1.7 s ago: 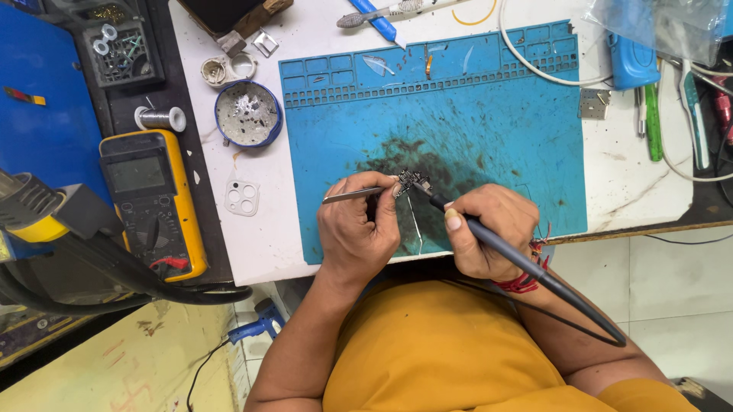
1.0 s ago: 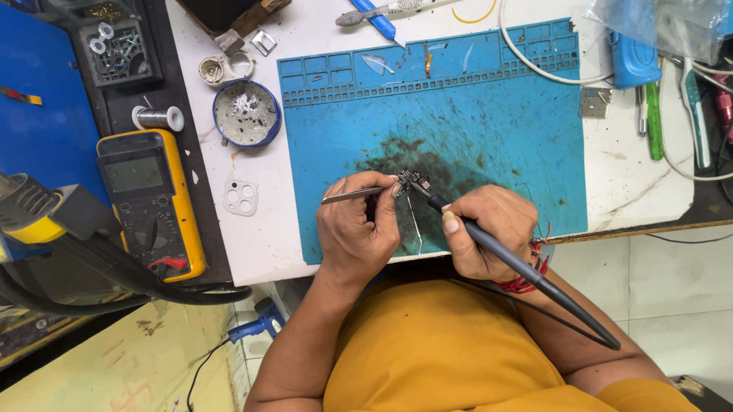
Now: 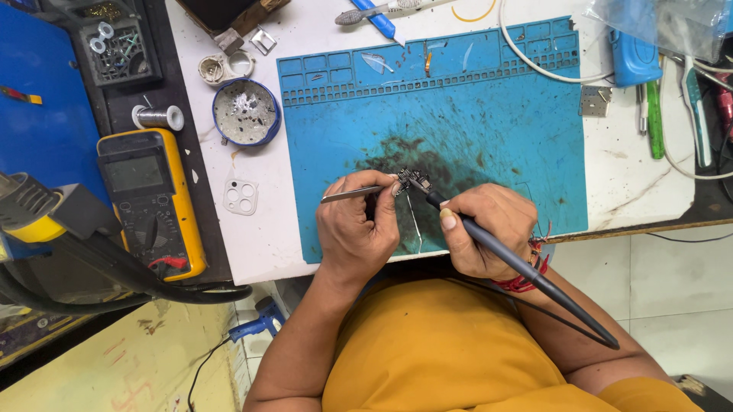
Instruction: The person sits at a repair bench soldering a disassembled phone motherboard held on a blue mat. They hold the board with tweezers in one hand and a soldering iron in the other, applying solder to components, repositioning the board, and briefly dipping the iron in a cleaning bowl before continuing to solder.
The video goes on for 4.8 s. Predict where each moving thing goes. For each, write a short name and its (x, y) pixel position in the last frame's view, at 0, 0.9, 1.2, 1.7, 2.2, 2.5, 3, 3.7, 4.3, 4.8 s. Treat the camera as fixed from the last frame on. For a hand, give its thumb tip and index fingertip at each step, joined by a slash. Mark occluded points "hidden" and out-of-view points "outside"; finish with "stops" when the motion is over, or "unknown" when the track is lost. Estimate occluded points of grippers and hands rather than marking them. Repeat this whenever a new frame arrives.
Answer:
phone motherboard: (400, 188) (401, 188) (401, 188) (402, 188) (401, 188) (402, 187) (399, 187) (408, 199) stops

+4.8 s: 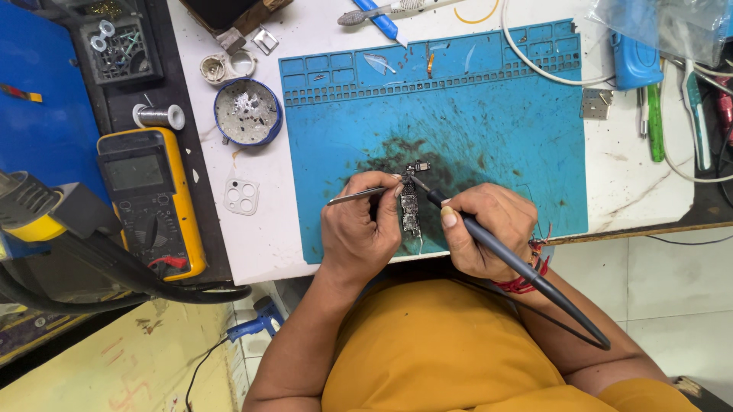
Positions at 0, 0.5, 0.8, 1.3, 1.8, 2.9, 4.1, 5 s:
black soldering iron: (487, 238) (487, 239) (485, 238) (486, 238) (488, 237) (499, 226) stops

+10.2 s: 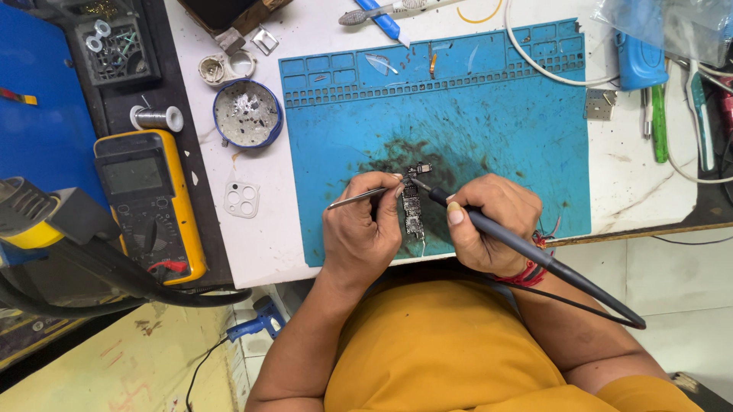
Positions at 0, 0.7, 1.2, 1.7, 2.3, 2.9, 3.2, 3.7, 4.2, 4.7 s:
black soldering iron: (500, 232) (444, 198) (478, 188) (509, 223) stops
right hand: (454, 201)/(461, 201) (410, 209)/(429, 171) (447, 190)/(476, 153) (462, 197)/(467, 199) stops

